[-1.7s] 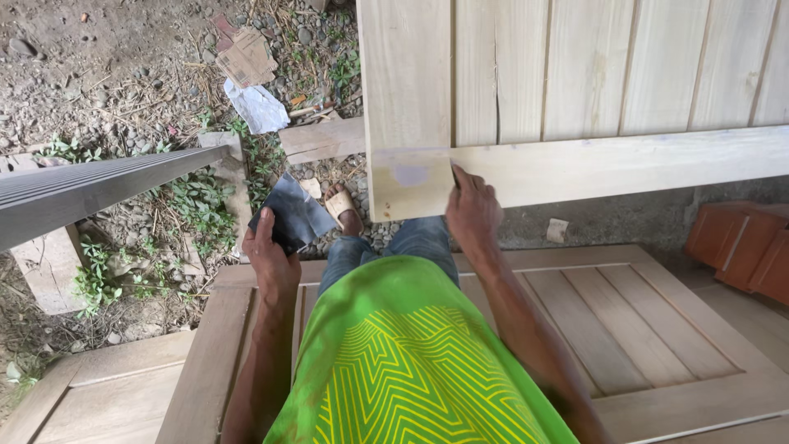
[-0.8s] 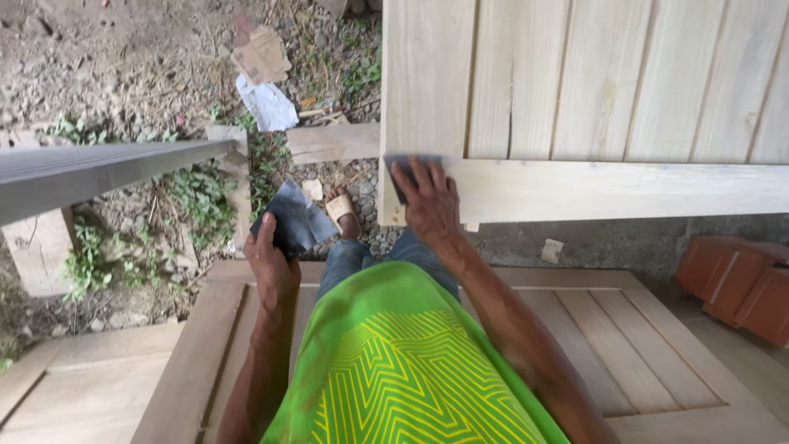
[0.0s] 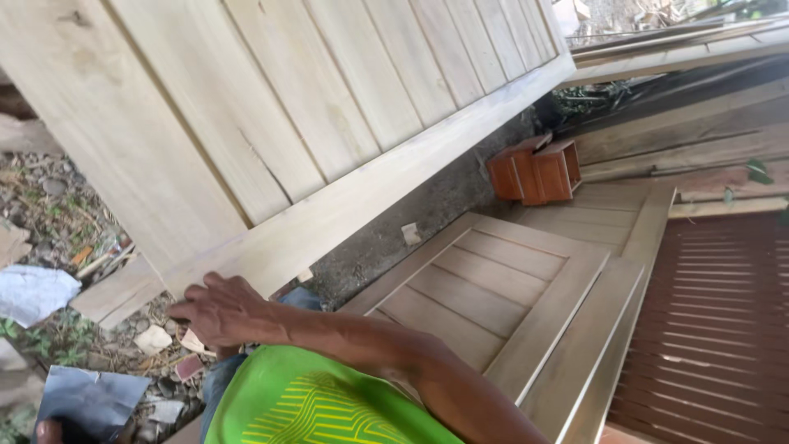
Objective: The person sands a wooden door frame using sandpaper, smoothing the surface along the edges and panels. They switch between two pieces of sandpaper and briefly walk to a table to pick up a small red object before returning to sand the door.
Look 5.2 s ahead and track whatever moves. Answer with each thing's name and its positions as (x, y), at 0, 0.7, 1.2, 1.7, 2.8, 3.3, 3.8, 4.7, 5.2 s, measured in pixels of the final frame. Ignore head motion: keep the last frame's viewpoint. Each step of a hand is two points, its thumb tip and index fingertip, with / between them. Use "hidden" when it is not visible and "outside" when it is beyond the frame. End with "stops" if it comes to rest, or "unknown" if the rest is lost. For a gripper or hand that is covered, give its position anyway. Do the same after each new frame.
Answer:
dark metal putty scraper blade with gray smears: (90, 402) (183, 315) (161, 295) (125, 332) outside hidden hidden hidden outside
gray metal putty scraper blade with dark grip: (185, 313) (206, 306) (222, 277) (174, 281) outside outside outside hidden outside
left hand: (37, 428)/(52, 409) (146, 316)/(160, 295) (117, 305)/(121, 284) (77, 321)/(103, 299) outside unknown
right hand: (201, 323)/(167, 311) (231, 324)/(211, 316) (237, 285)/(208, 265) (150, 265)/(158, 263) outside outside outside unknown

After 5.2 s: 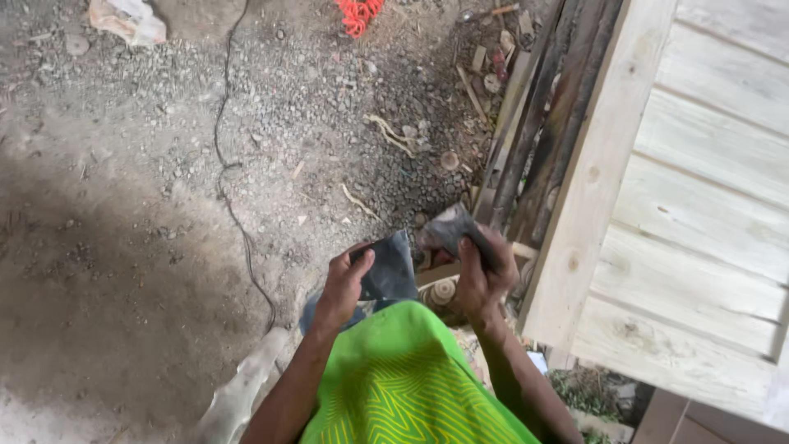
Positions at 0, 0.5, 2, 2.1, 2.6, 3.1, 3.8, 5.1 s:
dark metal putty scraper blade with gray smears: (387, 268) (419, 146) (534, 216) (534, 228) (564, 211) (572, 226) (596, 255) (583, 214)
gray metal putty scraper blade with dark grip: (457, 236) (448, 150) (588, 240) (613, 256) (593, 256) (576, 257) (600, 294) (578, 306)
left hand: (376, 256)/(380, 251) (412, 122)/(425, 127) (558, 223)/(551, 231) (547, 228)/(543, 235) (569, 193)/(568, 209) (585, 209)/(581, 220) (609, 244)/(601, 248) (598, 199)/(586, 204)
right hand: (468, 245)/(474, 235) (443, 178)/(452, 155) (603, 240)/(606, 242) (622, 256)/(619, 259) (597, 263)/(600, 272) (564, 252)/(579, 262) (579, 296)/(601, 283) (565, 296)/(583, 292)

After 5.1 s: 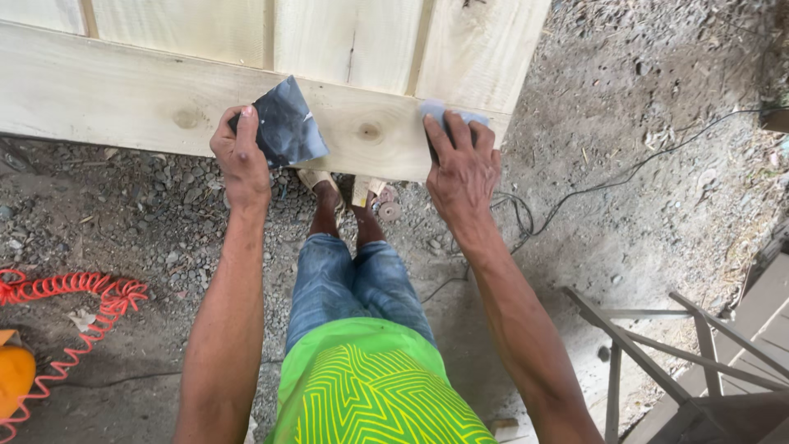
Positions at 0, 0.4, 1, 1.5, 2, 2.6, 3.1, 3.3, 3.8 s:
dark metal putty scraper blade with gray smears: (284, 125) (287, 123) (286, 122) (288, 103) (288, 122) (287, 123) (292, 120) (293, 128) (290, 122)
gray metal putty scraper blade with dark grip: (452, 127) (444, 125) (465, 125) (489, 113) (507, 130) (525, 134) (483, 143) (480, 140) (458, 154)
right hand: (436, 150)/(427, 119) (433, 155)/(419, 117) (451, 144)/(440, 111) (477, 152)/(466, 113) (491, 157)/(485, 121) (510, 163)/(502, 121) (475, 174)/(464, 135) (470, 176)/(460, 129) (448, 188)/(437, 145)

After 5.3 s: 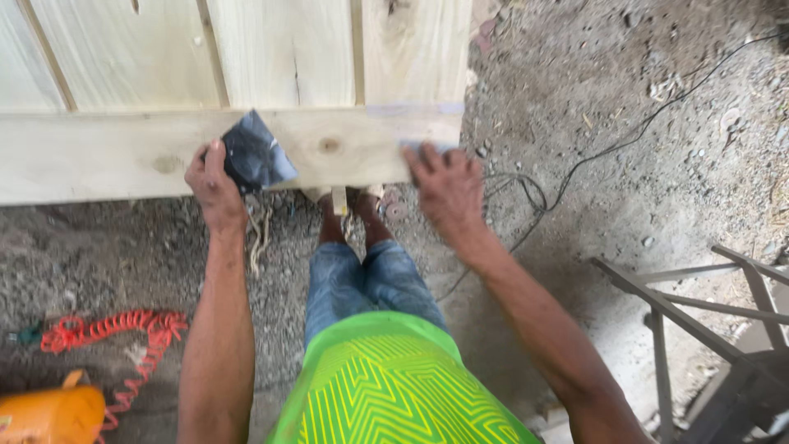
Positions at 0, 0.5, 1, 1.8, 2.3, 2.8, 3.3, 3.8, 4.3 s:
dark metal putty scraper blade with gray smears: (255, 153) (257, 150) (251, 148) (284, 157) (376, 202) (371, 208) (357, 241) (86, 188) (27, 164)
gray metal putty scraper blade with dark grip: (427, 155) (447, 141) (448, 129) (498, 155) (422, 216) (435, 235) (450, 229) (310, 157) (276, 127)
left hand: (215, 143)/(231, 146) (213, 139)/(231, 144) (211, 139)/(231, 149) (271, 151)/(271, 145) (360, 196)/(362, 177) (356, 212)/(361, 192) (343, 241)/(351, 230) (27, 205)/(61, 190) outside/(7, 163)
right hand: (426, 173)/(407, 150) (444, 168)/(425, 138) (438, 141)/(421, 122) (500, 152)/(493, 142) (431, 237)/(424, 214) (448, 228)/(449, 210) (459, 227)/(463, 210) (321, 167)/(295, 149) (279, 149)/(254, 122)

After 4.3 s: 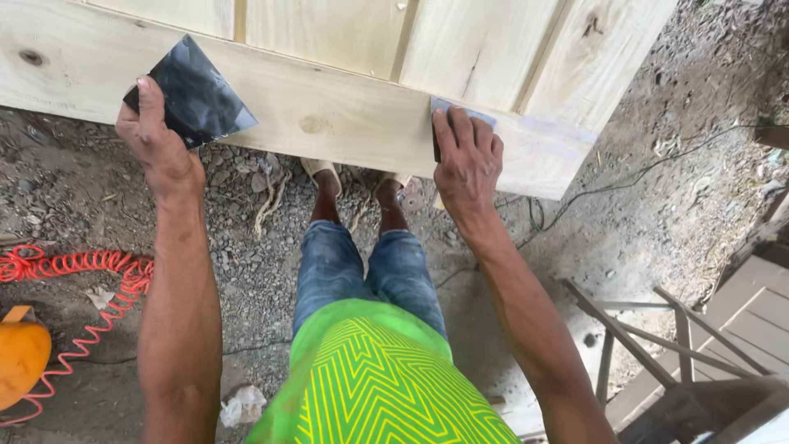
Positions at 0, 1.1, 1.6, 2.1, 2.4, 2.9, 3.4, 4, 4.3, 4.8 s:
dark metal putty scraper blade with gray smears: (194, 96) (136, 92) (131, 83) (144, 74) (271, 167) (133, 269) outside outside outside outside
gray metal putty scraper blade with dark grip: (460, 125) (332, 99) (323, 93) (318, 152) (314, 185) (234, 235) outside (32, 226) (75, 84) (101, 34)
left hand: (143, 82)/(171, 89) (83, 64)/(109, 76) (77, 50)/(110, 74) (82, 43)/(111, 52) (226, 155)/(239, 142) (74, 227)/(122, 224) outside outside outside outside
right hand: (451, 145)/(441, 114) (322, 123)/(304, 86) (316, 116)/(295, 81) (322, 167)/(310, 129) (322, 200)/(317, 166) (225, 208)/(233, 197) outside (26, 223)/(60, 213) (101, 107)/(65, 72) (103, 70)/(69, 28)

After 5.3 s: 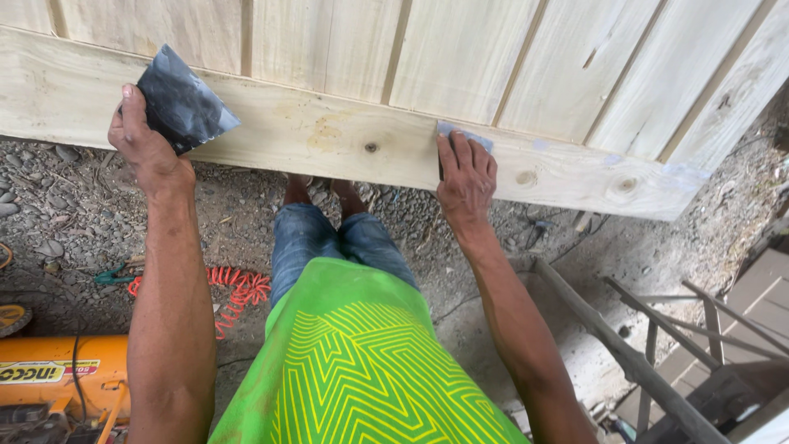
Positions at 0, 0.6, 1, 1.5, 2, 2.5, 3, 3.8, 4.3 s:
dark metal putty scraper blade with gray smears: (184, 104) (181, 108) (180, 101) (114, 121) (111, 123) (117, 122) (160, 160) (120, 221) outside
gray metal putty scraper blade with dark grip: (462, 142) (463, 144) (438, 136) (334, 127) (324, 126) (325, 119) (279, 137) (255, 248) outside
left hand: (123, 92)/(149, 93) (124, 94)/(149, 94) (123, 93)/(145, 91) (51, 112)/(81, 111) (47, 106)/(77, 108) (59, 107)/(86, 110) (123, 148)/(140, 139) (74, 237)/(91, 213) outside
right hand: (452, 164)/(442, 137) (454, 163)/(446, 139) (443, 166)/(435, 135) (322, 151)/(309, 122) (318, 148)/(299, 115) (316, 149)/(300, 113) (275, 145)/(271, 119) (258, 245)/(262, 212) outside

